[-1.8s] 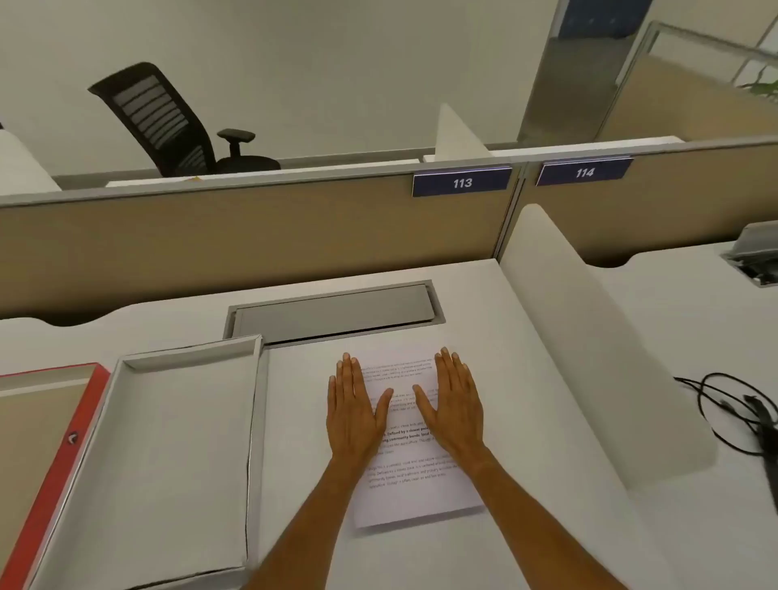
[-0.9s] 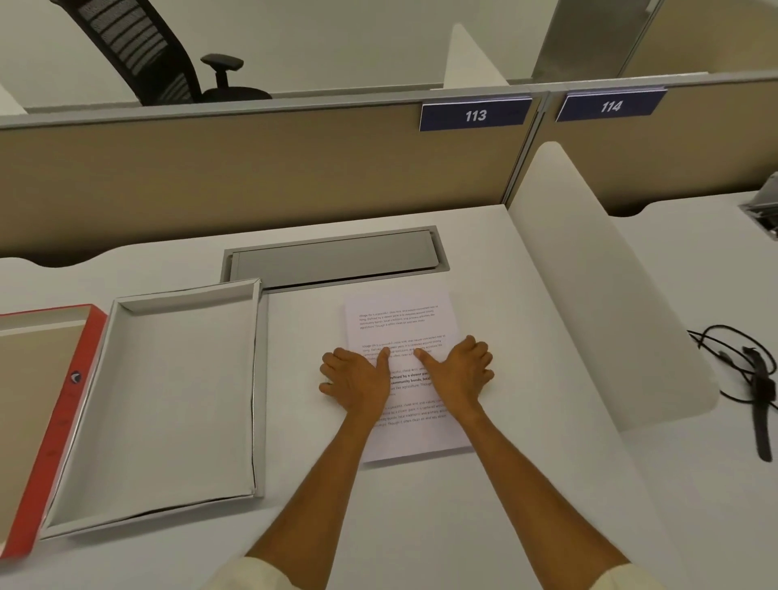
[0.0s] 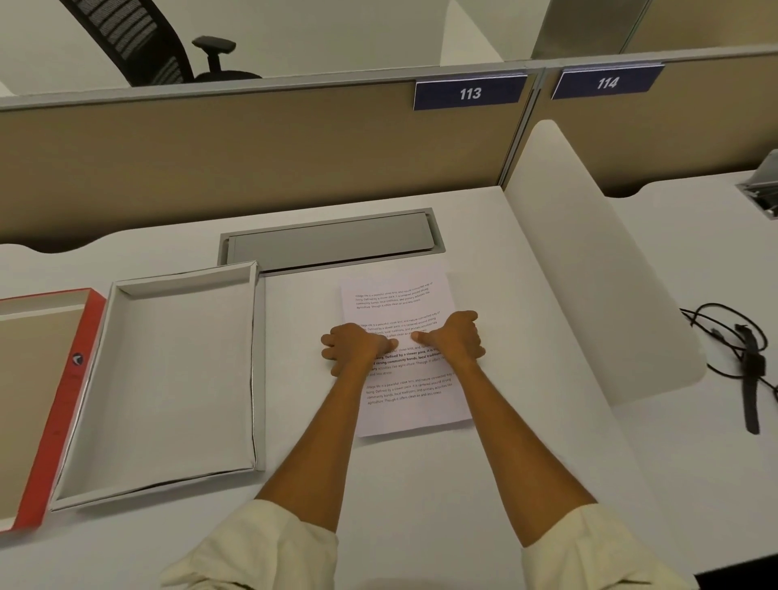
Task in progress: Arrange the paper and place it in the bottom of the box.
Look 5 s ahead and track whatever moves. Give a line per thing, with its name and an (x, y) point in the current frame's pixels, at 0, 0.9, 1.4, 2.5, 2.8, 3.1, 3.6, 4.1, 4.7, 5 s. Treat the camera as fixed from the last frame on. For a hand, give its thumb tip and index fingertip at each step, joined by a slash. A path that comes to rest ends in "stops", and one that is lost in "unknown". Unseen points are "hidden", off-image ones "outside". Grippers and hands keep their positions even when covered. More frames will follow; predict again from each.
stack of printed paper: (405, 344) (407, 344) (405, 338) (410, 313) (409, 313) (407, 311) (398, 304) (366, 336) (237, 363) (178, 371)
left hand: (397, 341)/(349, 336) (398, 341)/(357, 336) (386, 329)/(363, 327) (380, 325)/(349, 309) (384, 328)/(344, 302) (385, 329)/(345, 301) (379, 314)/(349, 296) (349, 319)/(319, 310) (234, 343)/(213, 334) (184, 349)/(167, 342)
right hand: (413, 332)/(459, 324) (415, 339)/(442, 333) (425, 328)/(454, 313) (439, 319)/(467, 297) (425, 323)/(466, 290) (423, 323)/(466, 291) (418, 304)/(458, 285) (387, 315)/(431, 301) (274, 336)/(319, 321) (224, 344)/(272, 327)

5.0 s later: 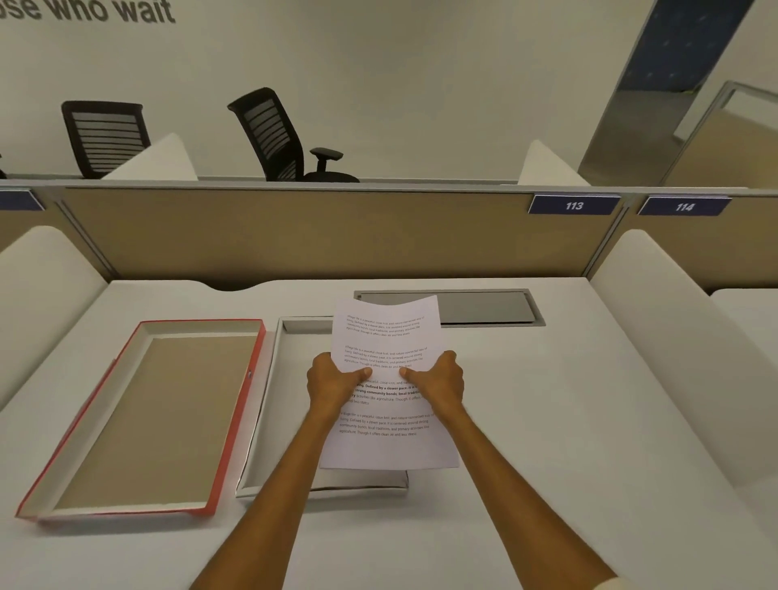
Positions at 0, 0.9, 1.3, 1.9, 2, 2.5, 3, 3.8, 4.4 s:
stack of printed paper: (388, 381) (330, 388) stops
left hand: (369, 370)/(351, 364) (307, 379)/(298, 370) (306, 383)/(299, 375) (306, 386)/(297, 379) (305, 388)/(296, 381) (306, 388)/(292, 381) (306, 392)/(286, 386) (320, 400)/(314, 401) (334, 433)/(332, 430)
right hand: (401, 369)/(434, 362) (354, 383)/(361, 378) (358, 383)/(359, 381) (361, 386)/(365, 384) (361, 388)/(365, 385) (364, 390)/(372, 380) (359, 396)/(376, 379) (341, 337)/(352, 320) (336, 335)/(334, 328)

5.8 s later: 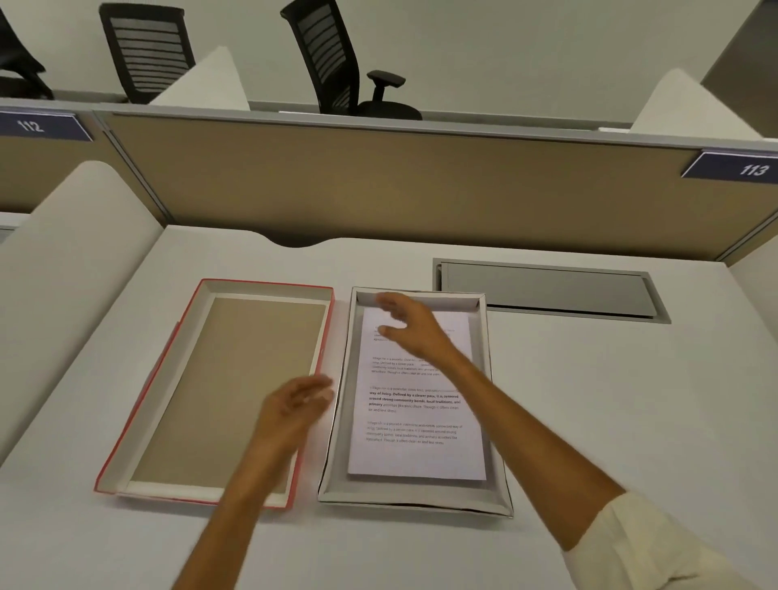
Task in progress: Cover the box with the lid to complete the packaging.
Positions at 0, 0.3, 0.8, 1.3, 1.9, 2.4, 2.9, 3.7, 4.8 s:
red-edged box lid: (231, 386) (231, 386) (229, 391) (208, 381) (232, 376) (262, 367) (327, 366) (414, 394) (420, 398)
left hand: (334, 400)/(332, 383) (209, 379)/(191, 358) (154, 402)/(149, 404) (123, 385)/(111, 361) (201, 345)/(146, 303) (216, 342)/(222, 333) (259, 361)/(285, 374) (339, 365)/(336, 350) (388, 369)/(366, 332)
right hand: (379, 332)/(379, 298) (310, 388)/(325, 348) (297, 421)/(301, 391) (296, 402)/(299, 372) (171, 327)/(182, 335) (260, 327)/(261, 322) (409, 323)/(390, 325) (504, 378)/(505, 360) (453, 375)/(479, 339)

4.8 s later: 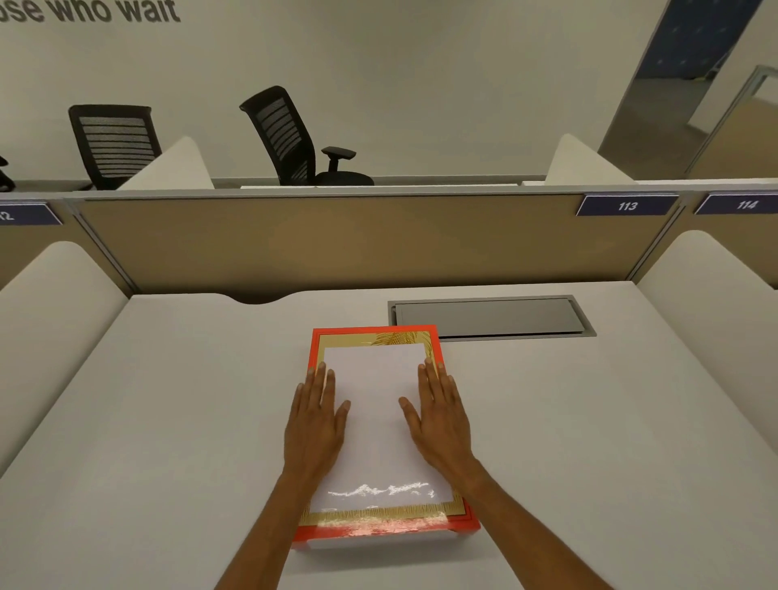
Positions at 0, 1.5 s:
left hand: (346, 401)/(326, 370) (358, 409)/(335, 385)

